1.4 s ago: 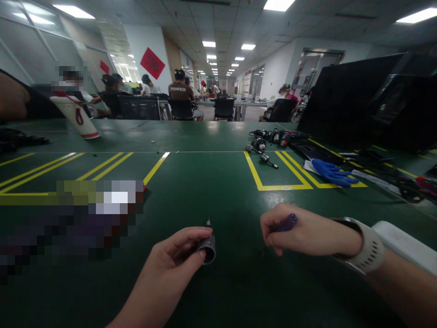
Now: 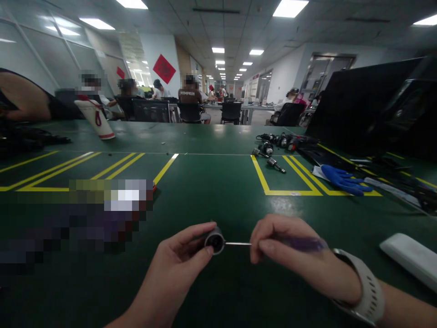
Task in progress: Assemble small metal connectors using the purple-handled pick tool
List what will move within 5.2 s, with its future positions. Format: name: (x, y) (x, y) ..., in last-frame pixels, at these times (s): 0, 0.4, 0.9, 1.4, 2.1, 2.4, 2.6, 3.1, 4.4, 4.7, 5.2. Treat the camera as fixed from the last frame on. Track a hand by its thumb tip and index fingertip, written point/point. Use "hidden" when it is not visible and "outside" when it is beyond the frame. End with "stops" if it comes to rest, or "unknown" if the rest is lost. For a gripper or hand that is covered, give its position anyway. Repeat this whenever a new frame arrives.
purple-handled pick tool: (283, 244) (257, 295) (229, 268) (230, 267) (236, 268) (256, 299) (256, 298) (254, 302) (255, 307) (253, 305) (257, 304)
cylindrical metal connector: (215, 241) (217, 244) (220, 246) (221, 248) (220, 245) (221, 243) (221, 245) (221, 247) (222, 248) (223, 249) (221, 247)
left hand: (218, 245)/(217, 226) (220, 248)/(220, 234) (218, 250)/(224, 240) (218, 249)/(227, 239) (218, 250)/(226, 234) (220, 250)/(226, 234) (218, 250)/(226, 234) (219, 247)/(227, 240) (218, 248)/(228, 239) (219, 247)/(229, 239) (217, 245)/(225, 236)
right hand: (261, 245)/(257, 254) (244, 284)/(227, 289) (237, 287)/(234, 303) (239, 286)/(233, 299) (244, 280)/(233, 290) (247, 280)/(234, 288) (247, 279)/(236, 292) (244, 283)/(228, 287) (245, 284)/(229, 291) (246, 286)/(230, 292) (247, 281)/(231, 288)

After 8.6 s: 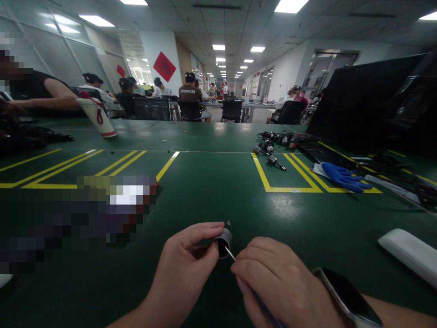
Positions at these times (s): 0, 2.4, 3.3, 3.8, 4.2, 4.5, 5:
purple-handled pick tool: (256, 294) (276, 183) (236, 239) (270, 164) (268, 160) (266, 158) (262, 152)
cylindrical metal connector: (224, 242) (272, 172) (275, 161) stops
cylindrical metal connector: (273, 160) (273, 160) (273, 160) hidden hidden hidden (244, 151)
right hand: (247, 276)/(229, 281) (276, 179)/(269, 173) (229, 253)/(223, 247) (264, 166)/(262, 163) (266, 154)/(269, 150) (265, 151)/(267, 148) (243, 160)/(252, 150)

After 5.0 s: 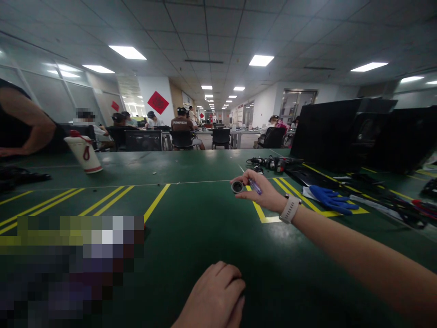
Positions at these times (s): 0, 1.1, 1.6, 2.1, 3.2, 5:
purple-handled pick tool: (255, 187) (252, 188) hidden hidden (241, 234) (277, 197)
cylindrical metal connector: (238, 187) (258, 204) stops
right hand: (237, 195)/(245, 185) (248, 192)/(247, 187) (238, 181)/(239, 177) (239, 181)/(240, 177) (223, 238)/(225, 243) (274, 193)/(273, 189)

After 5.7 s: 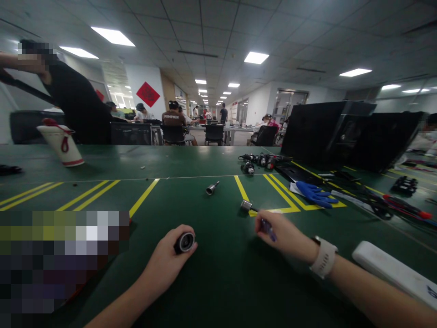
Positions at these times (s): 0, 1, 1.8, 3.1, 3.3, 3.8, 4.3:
purple-handled pick tool: (267, 228) (268, 247) (258, 249) (244, 314) (247, 310) (261, 267) (259, 253)
cylindrical metal connector: (185, 242) (198, 264) (203, 268) (206, 269) (206, 270) (205, 265) (210, 263)
left hand: (196, 245)/(195, 241) (207, 263)/(209, 261) (212, 268)/(215, 248) (210, 268)/(218, 255) (211, 268)/(218, 255) (210, 271)/(213, 251) (212, 270)/(212, 248)
right hand: (262, 236)/(256, 231) (248, 241)/(248, 267) (248, 236)/(247, 257) (234, 303)/(223, 312) (239, 302)/(231, 315) (245, 263)/(250, 284) (249, 249)/(249, 260)

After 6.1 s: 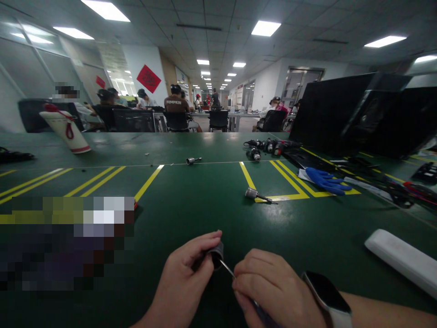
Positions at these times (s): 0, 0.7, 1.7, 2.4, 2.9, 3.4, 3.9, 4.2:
purple-handled pick tool: (249, 297) (261, 284) (261, 256) (260, 275) (255, 269) (257, 272) (246, 261) (245, 265)
cylindrical metal connector: (215, 255) (207, 240) (197, 248) (205, 258) (206, 267) (207, 264) (203, 263) (203, 265)
left hand: (211, 253)/(224, 243) (213, 253)/(215, 225) (214, 246)/(202, 255) (216, 254)/(207, 264) (217, 259)/(209, 273) (217, 256)/(209, 269) (215, 254)/(205, 267) (214, 253)/(205, 268)
right hand: (243, 287)/(230, 297) (250, 284)/(237, 285) (256, 250)/(241, 258) (254, 279)/(234, 278) (244, 269)/(230, 277) (246, 273)/(230, 280) (244, 258)/(231, 268) (242, 263)/(229, 275)

